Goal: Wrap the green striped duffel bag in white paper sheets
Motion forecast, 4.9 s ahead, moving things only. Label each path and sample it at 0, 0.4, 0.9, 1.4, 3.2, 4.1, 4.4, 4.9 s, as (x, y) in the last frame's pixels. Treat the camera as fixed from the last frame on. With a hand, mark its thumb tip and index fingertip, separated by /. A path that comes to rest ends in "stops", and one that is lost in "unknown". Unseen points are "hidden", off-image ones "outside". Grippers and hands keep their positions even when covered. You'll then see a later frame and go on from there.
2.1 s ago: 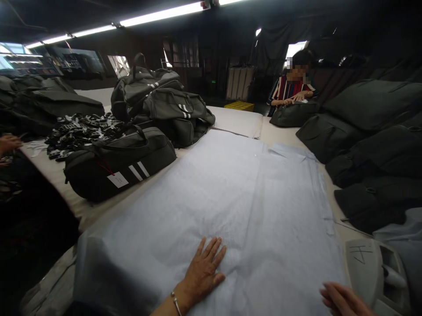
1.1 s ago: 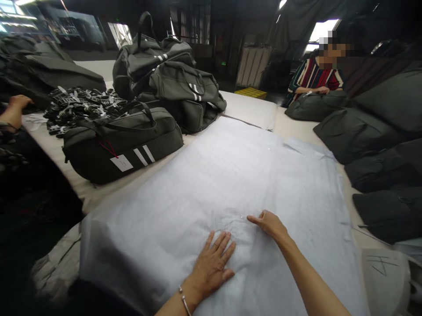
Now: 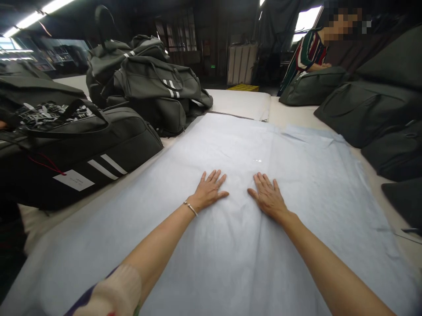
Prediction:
left hand: (228, 193)/(226, 176) (215, 241)/(221, 208) outside outside outside outside outside outside
right hand: (250, 186)/(255, 174) (259, 235)/(258, 205) outside unknown

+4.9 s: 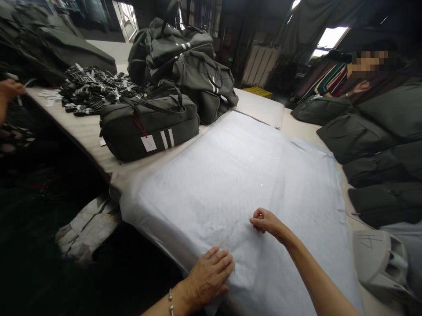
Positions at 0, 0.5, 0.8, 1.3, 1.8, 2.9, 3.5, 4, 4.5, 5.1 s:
strip of clear tape: hidden hidden hidden hidden hidden hidden (401, 286) (327, 315) (228, 286) (228, 279)
left hand: (230, 293)/(237, 267) (230, 294)/(237, 266) (231, 292)/(238, 266) (230, 288)/(238, 266) (231, 273)/(240, 258) unknown
right hand: (252, 221)/(256, 219) (253, 223)/(261, 222) (256, 226)/(267, 220) (256, 218)/(260, 206) (249, 209)/(255, 199) (414, 279)/(406, 281) (408, 289)/(402, 291) outside/(331, 315) (228, 286)/(226, 296) (227, 287)/(230, 297)

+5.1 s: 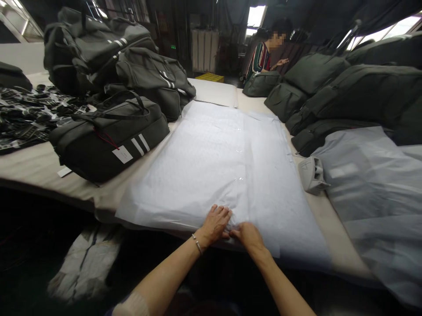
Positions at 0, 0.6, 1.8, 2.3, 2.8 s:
strip of clear tape: (232, 229) (237, 251) (236, 243) (237, 254) (234, 263)
left hand: (230, 238)/(233, 213) (229, 239)/(232, 213) (238, 249)/(235, 251) (231, 262)/(232, 259) (227, 267)/(231, 265)
right hand: (233, 235)/(237, 239) (242, 262)/(235, 253) (240, 273)/(237, 246) (261, 265)/(254, 253) (238, 258)/(240, 264)

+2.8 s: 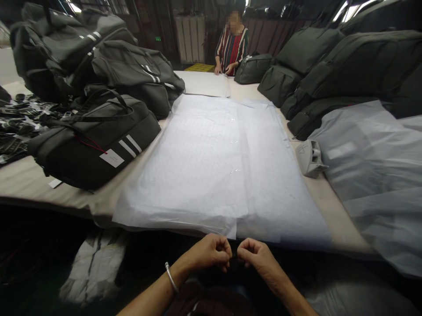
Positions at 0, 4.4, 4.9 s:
green striped duffel bag with tag: (98, 143) (75, 142) (97, 131)
left hand: (227, 259)/(231, 257) (70, 78)/(82, 85) unknown

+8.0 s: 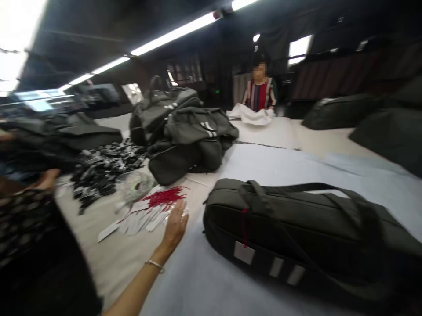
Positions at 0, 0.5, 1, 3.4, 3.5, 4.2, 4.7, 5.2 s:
green striped duffel bag with tag: (303, 241) (303, 241) (303, 241) (303, 241) (303, 241) (278, 220) (274, 232) (290, 231)
left hand: (182, 215)/(184, 202) (199, 222)/(200, 208) (200, 221)/(204, 209) (196, 201)/(198, 194) (200, 200)/(206, 193) (208, 198)/(215, 192) (207, 199)/(206, 186) (276, 236)/(282, 228)

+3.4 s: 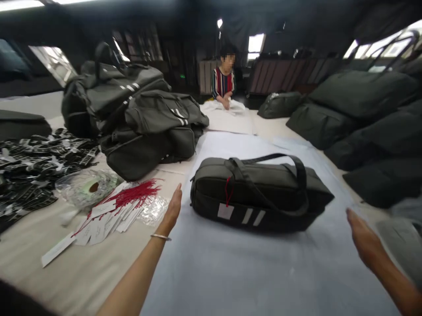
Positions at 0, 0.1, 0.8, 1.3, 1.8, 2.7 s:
green striped duffel bag with tag: (257, 195) (257, 195) (251, 190) (249, 199) (268, 192) (261, 192)
left hand: (180, 187)/(181, 180) (185, 185)/(189, 178) (193, 181)/(197, 175) (192, 182)/(188, 172) (253, 196)/(256, 189) (255, 183)/(255, 162)

